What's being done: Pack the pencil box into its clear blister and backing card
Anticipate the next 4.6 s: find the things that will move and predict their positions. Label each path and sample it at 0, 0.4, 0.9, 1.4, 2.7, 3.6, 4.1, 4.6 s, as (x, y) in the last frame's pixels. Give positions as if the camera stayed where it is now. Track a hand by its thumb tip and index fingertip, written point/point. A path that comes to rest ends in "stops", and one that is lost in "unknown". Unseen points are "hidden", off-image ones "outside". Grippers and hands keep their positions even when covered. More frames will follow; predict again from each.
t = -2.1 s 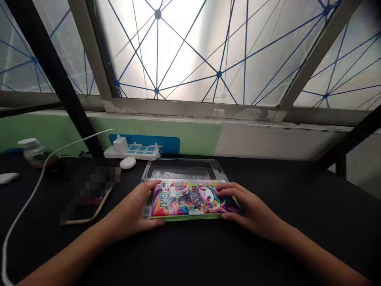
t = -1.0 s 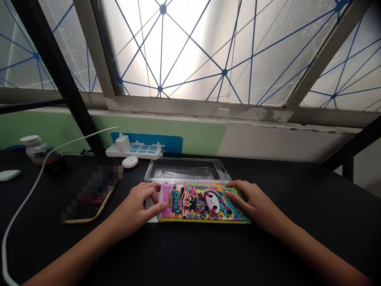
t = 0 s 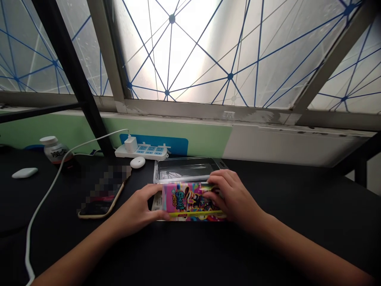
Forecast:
green cartoon pencil box: (201, 200) (204, 200) (204, 199) (200, 160) (180, 170) (177, 181) stops
clear plastic blister: (190, 170) (190, 170) (190, 170) (190, 170) (181, 171) (178, 182) stops
colorful printed backing card: (198, 213) (198, 213) (198, 213) (198, 213) (206, 213) (238, 193) (249, 193) (251, 191)
left hand: (170, 211)/(171, 187) (169, 214)/(170, 184) (162, 192)/(165, 175) (183, 169)/(168, 142) (177, 171)/(175, 165) (180, 179)/(179, 169) (182, 182)/(184, 173) (182, 181)/(183, 172)
right hand: (205, 191)/(207, 186) (249, 252)/(228, 191) (236, 216)/(231, 183) (224, 175)/(224, 151) (198, 206)/(200, 192) (222, 176)/(224, 178) (227, 177)/(230, 181) (229, 173)/(233, 177)

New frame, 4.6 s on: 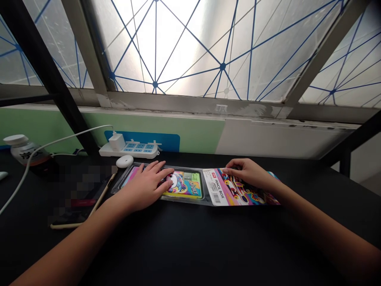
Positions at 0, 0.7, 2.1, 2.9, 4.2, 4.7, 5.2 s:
green cartoon pencil box: (167, 183) (183, 193) (197, 169) (189, 179) hidden hidden hidden
clear plastic blister: (168, 184) (183, 194) (198, 168) (190, 181) hidden hidden hidden
colorful printed backing card: (243, 188) (240, 197) (200, 182) (193, 191) (191, 179) (188, 179) (200, 179)
left hand: (172, 180)/(174, 170) (167, 161)/(172, 162) (167, 170)/(162, 167) (175, 192)/(173, 165) (174, 196)/(175, 179) (179, 198)/(175, 165) (177, 195)/(172, 164)
right hand: (221, 169)/(225, 174) (218, 179)/(221, 182) (226, 179)/(239, 177) (216, 197)/(215, 186) (214, 191)/(205, 180) (204, 201)/(195, 177) (220, 193)/(214, 177)

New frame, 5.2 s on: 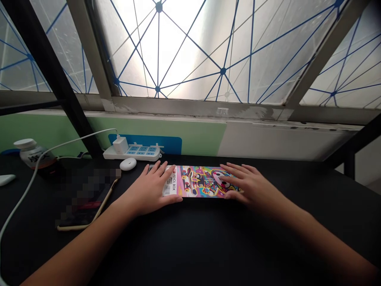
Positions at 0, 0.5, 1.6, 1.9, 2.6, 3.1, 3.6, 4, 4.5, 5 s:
green cartoon pencil box: hidden hidden (176, 175) (183, 172) (183, 172) (183, 172) (185, 174) (184, 173) (184, 174) (185, 166)
clear plastic blister: hidden (181, 183) (178, 175) (187, 172) stops
colorful printed backing card: (202, 182) (222, 183) (273, 168) (230, 235) (194, 207) (193, 206) (194, 212) stops
left hand: (180, 198)/(175, 166) (188, 193)/(182, 165) (175, 178)/(172, 165) (174, 171)/(177, 159) (177, 185)/(175, 166) (173, 181)/(174, 167) (172, 180)/(174, 167) (172, 180)/(174, 167) (170, 175)/(169, 157) (168, 173)/(170, 161)
right hand: (223, 196)/(216, 180) (216, 205)/(205, 185) (257, 173)/(233, 160) (200, 258)/(172, 231) (164, 229)/(157, 206) (170, 220)/(166, 216) (201, 179)/(201, 171) (198, 179)/(197, 164) (201, 183)/(200, 163) (209, 170)/(206, 159)

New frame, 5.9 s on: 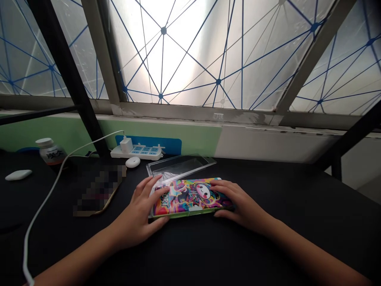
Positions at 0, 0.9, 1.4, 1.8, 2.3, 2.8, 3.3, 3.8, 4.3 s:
green cartoon pencil box: (192, 197) (194, 195) (194, 192) (195, 195) (194, 195) (187, 189) (190, 194) (192, 193) (195, 180)
left hand: (164, 214)/(170, 190) (165, 211)/(161, 174) (164, 194)/(161, 186) (167, 197)/(168, 195) (167, 213)/(162, 178) (165, 207)/(161, 177) (161, 205)/(160, 181) (147, 183)/(156, 174) (170, 197)/(161, 167)
right hand: (216, 213)/(210, 189) (223, 179)/(219, 186) (228, 199)/(215, 181) (220, 181)/(223, 189) (206, 184)/(206, 181) (188, 174)/(190, 175) (229, 235)/(212, 193) (223, 198)/(219, 178) (223, 190)/(223, 166)

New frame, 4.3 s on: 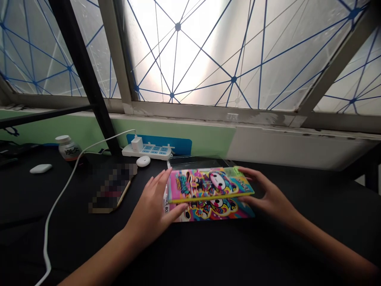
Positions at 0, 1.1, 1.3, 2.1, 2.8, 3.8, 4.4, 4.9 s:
green cartoon pencil box: (209, 184) (195, 166) (194, 167) (184, 168) (182, 180) (185, 181) (201, 190) (196, 188)
clear plastic blister: (201, 164) (201, 164) (201, 164) (186, 169) (183, 180) (186, 182) (202, 191) (196, 189)
colorful printed backing card: (207, 205) (207, 205) (207, 205) (206, 210) (254, 203) (261, 198) (254, 200) (240, 197)
left hand: (183, 201)/(174, 169) (186, 168)/(180, 159) (188, 169)/(184, 157) (178, 167)/(178, 160) (188, 179)/(181, 178) (190, 181)/(189, 172) (187, 161)/(191, 163) (166, 153)/(178, 155)
right hand: (238, 196)/(238, 170) (217, 170)/(213, 163) (209, 179)/(206, 167) (194, 200)/(195, 190) (236, 183)/(245, 192) (231, 180)/(236, 180) (226, 182)/(229, 184) (220, 188)/(218, 175)

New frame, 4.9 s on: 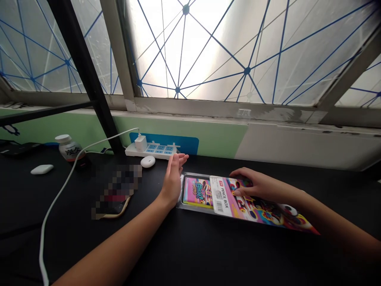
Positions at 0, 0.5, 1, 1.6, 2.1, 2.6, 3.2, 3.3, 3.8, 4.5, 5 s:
green cartoon pencil box: (208, 194) hidden hidden hidden (221, 169) (220, 185) (222, 180) (223, 180) hidden hidden hidden
clear plastic blister: (210, 195) hidden hidden hidden (222, 168) (222, 186) (224, 180) (225, 180) hidden hidden hidden
colorful printed backing card: (260, 204) (221, 194) (230, 197) (231, 198) (226, 185) (223, 195) (225, 180) (226, 180) (223, 189) stops
left hand: (174, 154)/(186, 156) (180, 173)/(182, 160) (187, 167)/(186, 162) (185, 166)/(185, 165) (169, 150)/(180, 162) (202, 183)/(196, 168) (201, 195)/(202, 161) (205, 195)/(202, 161) (208, 184)/(198, 183) (208, 201)/(200, 171) (207, 206)/(200, 169)
right hand: (234, 192)/(229, 177) (204, 179)/(207, 170) (254, 189)/(246, 183) (267, 195)/(261, 192) (271, 188)/(281, 188) (266, 217)/(258, 203) (259, 186)/(255, 170) (260, 187)/(257, 171) (258, 199)/(247, 190) (231, 220)/(228, 182) (195, 224)/(191, 183)

